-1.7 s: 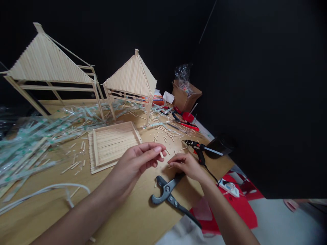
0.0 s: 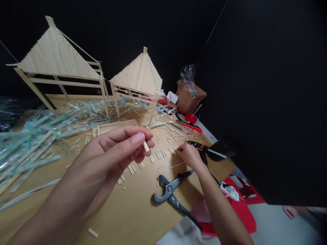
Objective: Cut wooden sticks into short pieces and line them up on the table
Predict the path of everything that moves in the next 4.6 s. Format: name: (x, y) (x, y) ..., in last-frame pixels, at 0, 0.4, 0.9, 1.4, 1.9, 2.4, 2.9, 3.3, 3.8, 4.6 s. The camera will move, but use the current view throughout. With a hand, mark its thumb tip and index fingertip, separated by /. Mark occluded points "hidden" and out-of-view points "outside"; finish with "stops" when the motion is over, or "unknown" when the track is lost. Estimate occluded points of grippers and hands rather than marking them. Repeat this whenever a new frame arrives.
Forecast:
grey cutting pliers with black handles: (170, 191) (170, 191) (170, 191) (170, 191) (170, 191) (187, 198) (198, 179) (196, 180) (195, 179) (195, 184)
short wooden stick piece: (146, 146) (149, 149) (150, 149) (158, 145) hidden hidden hidden hidden hidden hidden
left hand: (146, 140)/(149, 137) (148, 141)/(152, 138) (148, 141)/(154, 140) (153, 142)/(157, 137) (170, 150)/(167, 151) (179, 161)/(179, 159) (189, 172)/(187, 174) (187, 180)/(186, 176) (186, 180)/(186, 177) (192, 184)/(188, 181)
right hand: (177, 152)/(178, 155) (174, 151)/(175, 151) (174, 151)/(174, 152) (176, 149)/(174, 151) (180, 212)/(175, 173) (203, 209)/(192, 191) (195, 187)/(202, 172) (192, 187)/(199, 171) (193, 186)/(198, 171) (195, 189)/(199, 176)

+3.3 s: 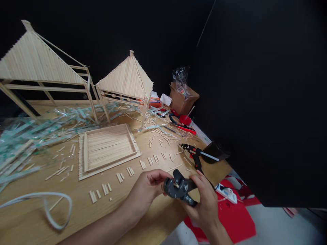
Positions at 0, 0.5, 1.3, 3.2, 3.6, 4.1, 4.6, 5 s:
grey cutting pliers with black handles: (181, 189) (181, 189) (183, 193) (234, 217) (156, 207) (146, 196) stops
short wooden stick piece: hidden hidden hidden hidden hidden (162, 172) (165, 161) (166, 156)
left hand: (174, 189)/(174, 184) (174, 189)/(174, 185) (180, 193)/(176, 189) (179, 195)/(177, 192) (154, 158)/(154, 156) (164, 170)/(158, 166) (170, 179)/(169, 178) (178, 179)/(172, 169)
right hand: (183, 194)/(190, 177) (184, 193)/(188, 176) (187, 197)/(190, 182) (221, 228)/(221, 214) (158, 233)/(159, 195) (172, 179)/(168, 166) (172, 161)/(168, 159) (169, 156)/(165, 155)

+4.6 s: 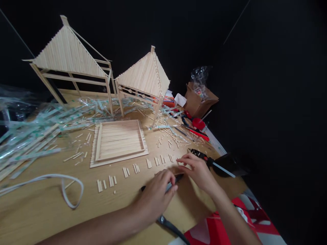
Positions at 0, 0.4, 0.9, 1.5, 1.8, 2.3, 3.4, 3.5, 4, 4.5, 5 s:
short wooden stick piece: (172, 165) (173, 159) stops
left hand: (176, 185)/(175, 184) (184, 186)/(179, 173) (180, 183)/(176, 171) (179, 183)/(176, 171) (179, 183)/(176, 173) (181, 182)/(176, 172) (180, 183)/(176, 168) (178, 181)/(176, 168) (175, 177)/(176, 170) (132, 200)/(136, 190) (99, 199)/(98, 179)
right hand: (180, 166)/(176, 163) (177, 159)/(173, 158) (175, 159)/(172, 158) (175, 160)/(171, 158) (174, 160)/(171, 157) (175, 160)/(171, 157) (183, 159)/(176, 155) (186, 161)/(180, 157) (190, 169)/(186, 163) (167, 189)/(161, 176) (116, 201)/(104, 191)

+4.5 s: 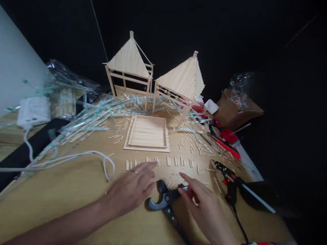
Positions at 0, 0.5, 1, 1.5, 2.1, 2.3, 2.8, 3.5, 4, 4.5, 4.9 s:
left hand: (152, 186)/(156, 179) (126, 175)/(128, 159) (129, 177)/(131, 161) (129, 176)/(131, 161) (129, 176)/(131, 161) (129, 176)/(131, 160) (129, 176)/(131, 160) (118, 166)/(123, 158) (128, 172)/(127, 159) (130, 171)/(130, 160) (129, 170)/(130, 159)
right hand: (184, 190)/(180, 175) (138, 182)/(130, 170) (153, 176)/(148, 165) (165, 176)/(160, 164) (179, 175)/(173, 164) (184, 175)/(179, 164) (199, 173)/(196, 163) (181, 240)/(181, 185) (184, 237)/(183, 186) stops

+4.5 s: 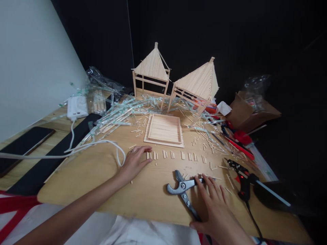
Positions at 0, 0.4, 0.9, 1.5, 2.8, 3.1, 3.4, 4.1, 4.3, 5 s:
white charging cable: (102, 142) (102, 142) (102, 142) (102, 142) (102, 142) (102, 142) (99, 138) (106, 127) stops
right hand: (198, 222)/(197, 179) (198, 222)/(197, 179) (198, 220)/(197, 179) (198, 220)/(196, 179) (198, 221)/(197, 179) (198, 220)/(197, 179) (198, 222)/(196, 179) (198, 219)/(198, 178) (198, 225)/(198, 178) (165, 159)/(161, 160)

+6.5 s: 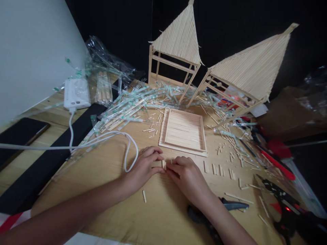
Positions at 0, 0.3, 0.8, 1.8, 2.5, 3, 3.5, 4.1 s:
left hand: (164, 168)/(164, 162) (165, 168)/(164, 162) (164, 167)/(165, 162) (164, 169)/(165, 161) (167, 169)/(164, 158) (166, 162)/(164, 156) (164, 161)/(164, 155) (169, 176)/(167, 171)
right hand: (168, 169)/(167, 171) (168, 169)/(167, 170) (171, 169)/(169, 173) (169, 169)/(168, 170) (181, 176)/(179, 174) (249, 168)/(247, 169) (258, 165)/(253, 165) (209, 190)/(204, 186)

